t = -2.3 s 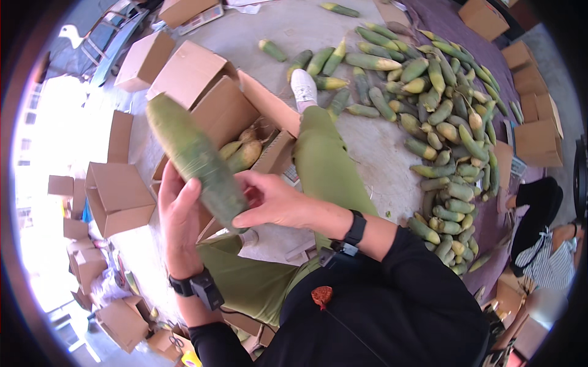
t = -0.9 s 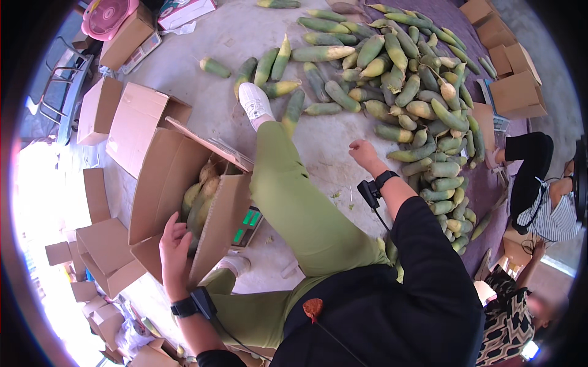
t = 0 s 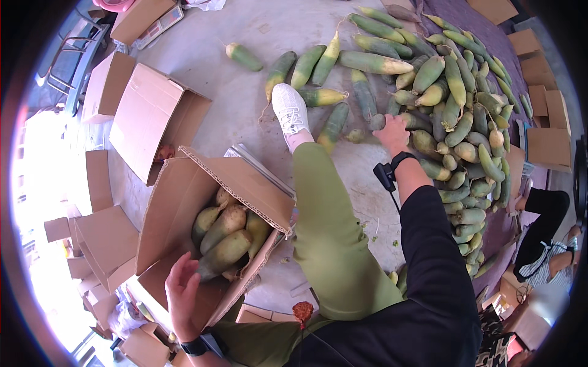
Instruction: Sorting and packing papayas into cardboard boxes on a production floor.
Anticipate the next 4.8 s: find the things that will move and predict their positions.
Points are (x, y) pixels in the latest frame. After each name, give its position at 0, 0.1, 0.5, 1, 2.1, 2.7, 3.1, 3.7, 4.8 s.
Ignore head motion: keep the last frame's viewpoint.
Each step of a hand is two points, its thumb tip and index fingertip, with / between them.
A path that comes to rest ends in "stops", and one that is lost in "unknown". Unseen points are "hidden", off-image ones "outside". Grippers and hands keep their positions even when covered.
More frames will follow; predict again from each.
long green papaya: (384, 125) (383, 131) (400, 159) (404, 186) (193, 221) (216, 202) stops
small green papaya: (358, 136) (358, 136) (358, 136) (358, 136) (358, 136) (358, 136) (355, 170) (390, 177) (179, 256)
left hand: (196, 278)/(188, 255) (195, 278)/(187, 255) (192, 274)/(184, 253) (187, 281)/(173, 260) (198, 258)/(189, 230) (191, 279)/(181, 254) (198, 275)/(191, 254) (196, 280)/(187, 259) (193, 289)/(174, 263)
right hand: (376, 134)/(389, 115) (375, 142)/(384, 124) (391, 168)/(400, 149) (444, 194)/(443, 139) (367, 175)/(371, 163) (370, 168)/(369, 158) (364, 169)/(358, 159) (384, 180)/(394, 161) (194, 305)/(178, 277)

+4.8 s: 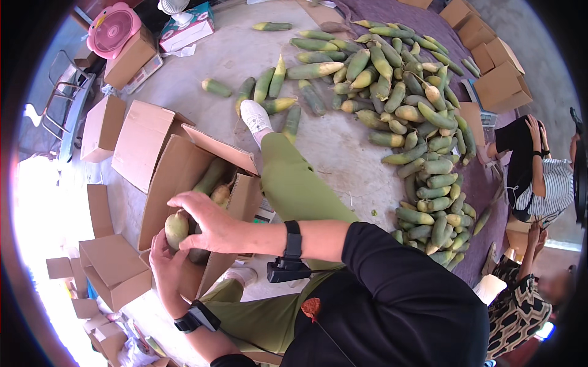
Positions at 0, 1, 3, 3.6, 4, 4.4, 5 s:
small green papaya: (176, 229) (188, 226) stops
green papaya with pale yellow tip: (291, 124) (291, 124) (291, 124) (291, 124) (302, 135) (351, 162) (306, 74)
left hand: (187, 249)/(171, 227) (174, 250)/(160, 233) (185, 255)/(175, 243) (188, 258)/(179, 240) (188, 257)/(178, 239) (188, 256)/(179, 242) (186, 257)/(176, 243)
right hand: (185, 240)/(174, 204) (365, 210)/(367, 206) (331, 159)/(336, 153) (296, 147)/(310, 132) (310, 148)/(317, 147) (355, 171)/(356, 174) (323, 95)/(313, 88)

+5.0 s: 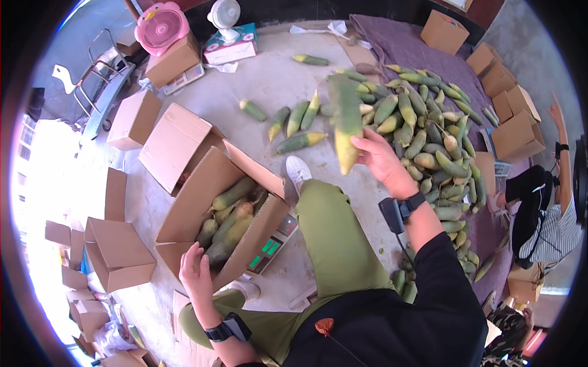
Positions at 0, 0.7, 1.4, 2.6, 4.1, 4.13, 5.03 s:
green papaya with pale yellow tip: (345, 121) (191, 216) (186, 228) (237, 219) stops
left hand: (204, 259)/(197, 245) (215, 259)/(185, 235) (202, 252)/(177, 233) (211, 258)/(202, 235) (215, 254)/(210, 236) (215, 254)/(210, 236) (209, 259)/(203, 244)
right hand: (355, 140)/(347, 131) (204, 243)/(203, 219) (222, 229)/(218, 216) (226, 200)/(224, 189) stops

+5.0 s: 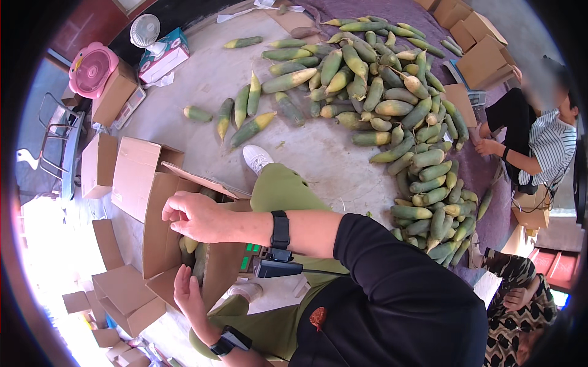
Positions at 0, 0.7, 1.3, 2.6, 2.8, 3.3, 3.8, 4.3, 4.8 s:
green and yellow papaya with stem: (252, 128) (252, 128) (252, 128) (256, 129) (254, 133) (285, 125) (214, 104) (177, 221) (212, 226)
left hand: (192, 279)/(183, 266) (190, 276)/(181, 264) (191, 279)/(182, 267) (176, 281)/(172, 275) (178, 288)/(172, 278) (182, 280)/(175, 271) stops
right hand: (174, 227)/(170, 219) (168, 225)/(158, 198) (232, 154)/(227, 142) (285, 128)/(287, 124) (284, 136)/(289, 136) (279, 108)/(283, 107) (218, 54)/(214, 64) (138, 201)/(148, 195) (199, 267)/(199, 261)

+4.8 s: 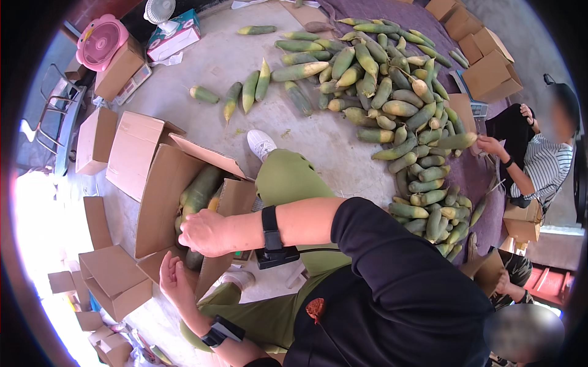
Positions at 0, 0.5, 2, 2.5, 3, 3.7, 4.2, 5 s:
pale green papaya with stem: hidden hidden hidden (323, 107) (157, 158) (168, 239) (175, 230) (180, 249)
left hand: (178, 263)/(169, 253) (180, 263)/(172, 252) (174, 253)/(169, 245) (170, 261)/(164, 251) (165, 265)/(157, 254) (152, 271)/(143, 257) (185, 237)/(163, 224) (173, 321)/(163, 318)
right hand: (197, 246)/(198, 240) (239, 142)/(242, 139) (383, 110)/(386, 107) (346, 111)/(345, 108) (200, 146)/(192, 139) (180, 200)/(173, 200) (190, 164)/(182, 158) (194, 125)/(190, 120)

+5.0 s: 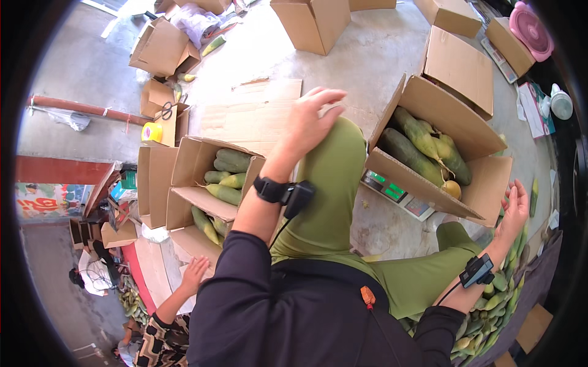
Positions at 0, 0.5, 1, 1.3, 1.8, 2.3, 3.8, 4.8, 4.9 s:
cardboard box of green papayas: (219, 179) (219, 179) (219, 179) (219, 179) (217, 186) (222, 228) (214, 251) stops
empty open cardboard box: (156, 183) (156, 183) (156, 183) (156, 183) (156, 183) (156, 183) (156, 183) (175, 162) (178, 159)
left hand: (344, 108)/(347, 94) (219, 128)/(212, 122) (170, 176)/(160, 174) (240, 191)/(232, 184) (246, 225)/(241, 228) (216, 270)/(216, 271) (235, 217)/(229, 209) (187, 186)/(182, 184) (188, 184)/(183, 182)
right hand: (516, 187)/(516, 180) (517, 186)/(517, 179) (516, 190)/(518, 185) (517, 191)/(519, 185) (512, 191)/(514, 186) (512, 192)/(514, 188) (506, 204)/(505, 203) (499, 203)/(499, 199) (499, 203)/(499, 199)

